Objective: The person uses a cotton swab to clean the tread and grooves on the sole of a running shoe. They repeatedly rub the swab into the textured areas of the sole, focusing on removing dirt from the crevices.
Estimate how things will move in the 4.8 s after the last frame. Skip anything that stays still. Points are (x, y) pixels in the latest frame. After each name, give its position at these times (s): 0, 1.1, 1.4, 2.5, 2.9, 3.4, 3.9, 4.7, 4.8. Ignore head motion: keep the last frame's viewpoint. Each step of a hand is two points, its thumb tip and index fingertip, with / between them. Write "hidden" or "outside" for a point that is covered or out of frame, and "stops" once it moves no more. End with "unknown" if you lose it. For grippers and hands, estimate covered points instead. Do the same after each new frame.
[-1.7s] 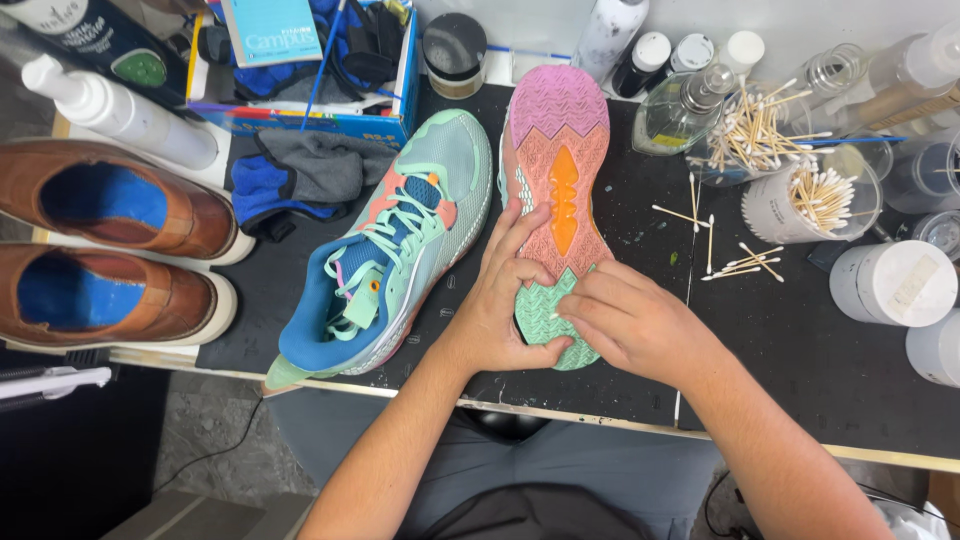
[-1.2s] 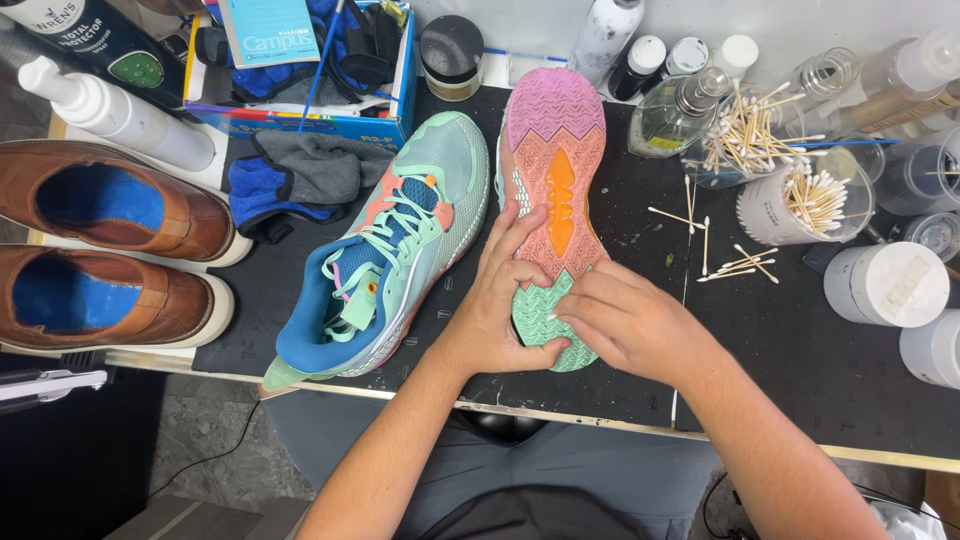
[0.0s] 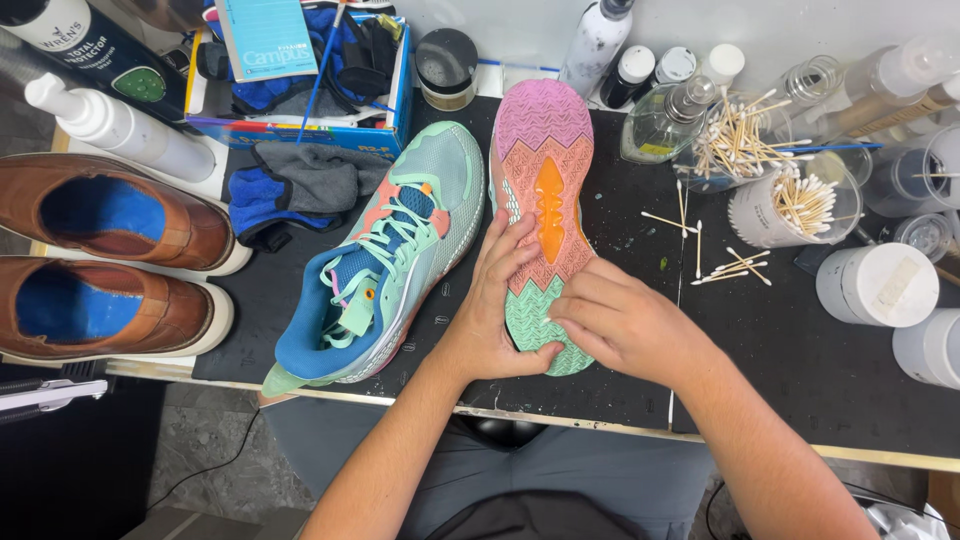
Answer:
wooden cotton swab: (669, 222) (669, 222) (667, 213) (750, 90) (619, 291) (597, 300) (584, 300) stops
right hand: (562, 333)/(553, 318) (693, 216)/(692, 200) (677, 219)/(681, 214) (750, 91)/(756, 79) (623, 301)/(622, 292) (590, 309)/(591, 298) stops

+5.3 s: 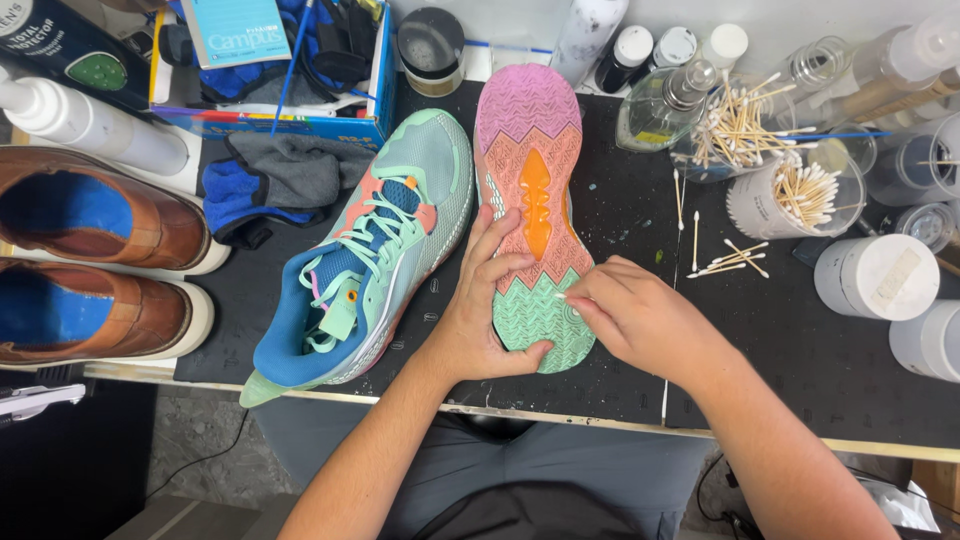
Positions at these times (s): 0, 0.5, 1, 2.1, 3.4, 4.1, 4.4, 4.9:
wooden cotton swab: (574, 299) (583, 300) (572, 297) (575, 298) (563, 311) (552, 304) (551, 303) (601, 332)
right hand: (574, 313)/(577, 302) (580, 313)/(581, 302) (571, 310)/(573, 297) (570, 306)/(574, 298) (556, 316)/(562, 309) (547, 311)/(555, 307) (549, 311)/(556, 307) (592, 336)/(593, 327)

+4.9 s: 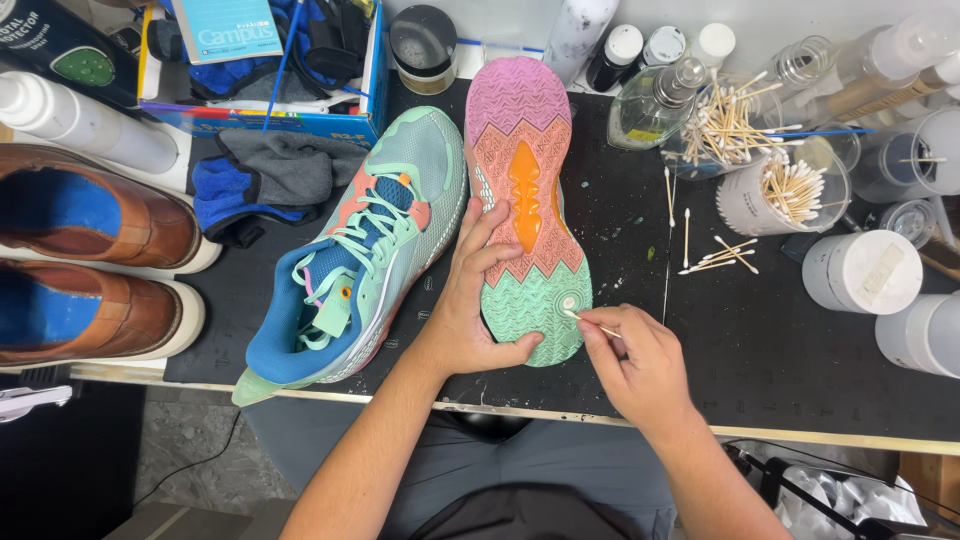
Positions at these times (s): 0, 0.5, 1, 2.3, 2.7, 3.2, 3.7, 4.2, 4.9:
wooden cotton swab: (593, 324) (577, 292) (566, 289) (561, 294) (563, 286) (559, 289) (590, 297) (577, 298) (570, 295)
left hand: (535, 335)/(516, 251) (535, 335)/(516, 251) (535, 335)/(516, 250) (535, 332)/(516, 246) (533, 334)/(514, 249) (532, 334)/(512, 249) (555, 328)/(540, 254) (549, 329)/(532, 261) (550, 326)/(530, 263)
right hand: (583, 328)/(585, 319) (583, 299)/(576, 283) (579, 291)/(569, 284) (585, 299)/(566, 292) (591, 290)/(570, 285) (585, 290)/(564, 285) (584, 304)/(588, 297) (577, 307)/(578, 294) (565, 303)/(571, 293)

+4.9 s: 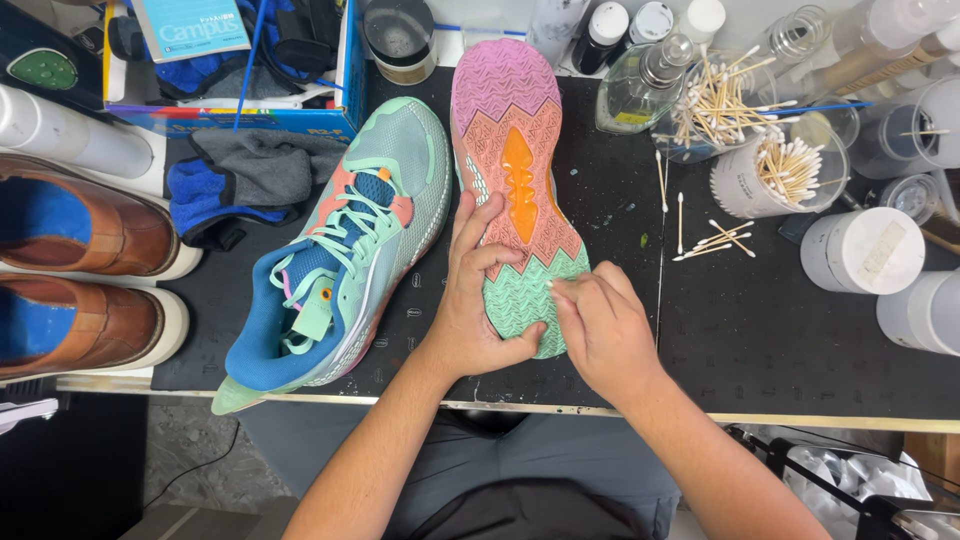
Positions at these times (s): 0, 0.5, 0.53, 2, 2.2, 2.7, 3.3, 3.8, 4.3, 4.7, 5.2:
wooden cotton swab: (558, 289) (554, 285) (554, 287) (556, 289) (570, 293) (565, 290) (693, 265) hidden hidden hidden hidden
wooden cotton swab: (679, 224) (679, 224) (679, 224) (679, 224) (679, 224) (679, 224) (679, 224) (691, 212) (717, 137) (713, 75) (701, 61)
left hand: (540, 321)/(515, 258) (538, 321)/(512, 253) (538, 322)/(512, 253) (538, 321)/(512, 253) (540, 319)/(508, 251) (538, 312)/(504, 249) (519, 318)/(493, 250) (521, 316)/(504, 260) (518, 308)/(515, 270) stops
right hand: (554, 298)/(559, 287) (554, 296)/(556, 286) (557, 299)/(559, 288) (554, 298)/(558, 289) (565, 302)/(566, 293) (559, 293)/(563, 287) (693, 267)/(693, 263) (692, 225)/(706, 227) (715, 155)/(730, 147) (714, 83)/(721, 71) (720, 69)/(719, 61)

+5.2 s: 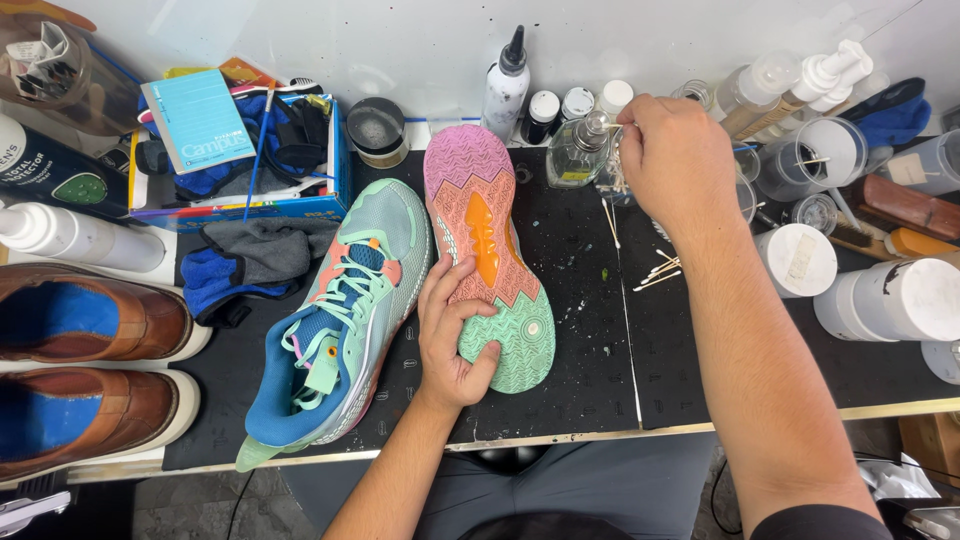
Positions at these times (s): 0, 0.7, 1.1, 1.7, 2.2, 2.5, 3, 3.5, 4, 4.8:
wooden cotton swab: (615, 125) (622, 128) (559, 320) (551, 322) (528, 306) (529, 307) (531, 308) (531, 311) (527, 307) (548, 303)
left hand: (493, 345)/(488, 313) (500, 338)/(481, 305) (497, 334)/(482, 296) (537, 335)/(513, 259) (529, 339)/(513, 262) (529, 342)/(513, 262) (533, 343)/(516, 259) (536, 345)/(517, 261) (532, 346)/(515, 263) (529, 351)/(507, 267)
right hand: (630, 129)/(629, 123) (634, 134)/(643, 137) (547, 322)/(546, 311) (542, 320)/(540, 312) (532, 320)/(534, 312) (530, 317)/(533, 307) (534, 320)/(539, 315) (533, 322)/(536, 312) (531, 320)/(538, 313) (552, 312)/(548, 302)

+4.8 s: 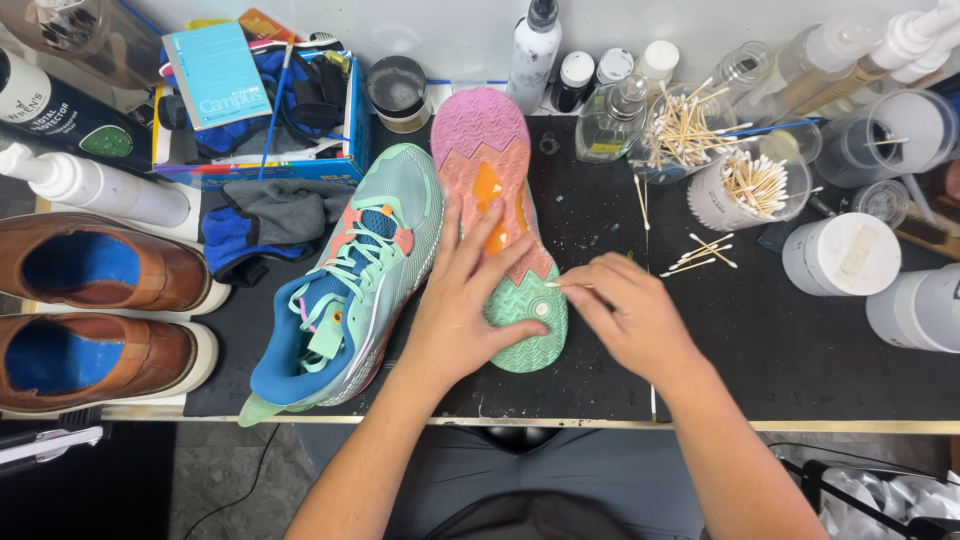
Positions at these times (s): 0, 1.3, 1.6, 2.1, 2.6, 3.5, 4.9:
wooden cotton swab: (567, 285) (532, 278) (536, 276) (528, 286) (531, 278) (535, 278) (526, 279)
left hand: (542, 333)/(525, 244) (510, 328)/(493, 267) (509, 330)/(490, 267) (509, 330)/(491, 268) stops
right hand: (570, 294)/(566, 284) (545, 279)/(534, 269) (547, 279)/(532, 269) (549, 290)/(531, 280) (547, 281)/(527, 273) (553, 285)/(533, 274) (555, 289)/(528, 277)

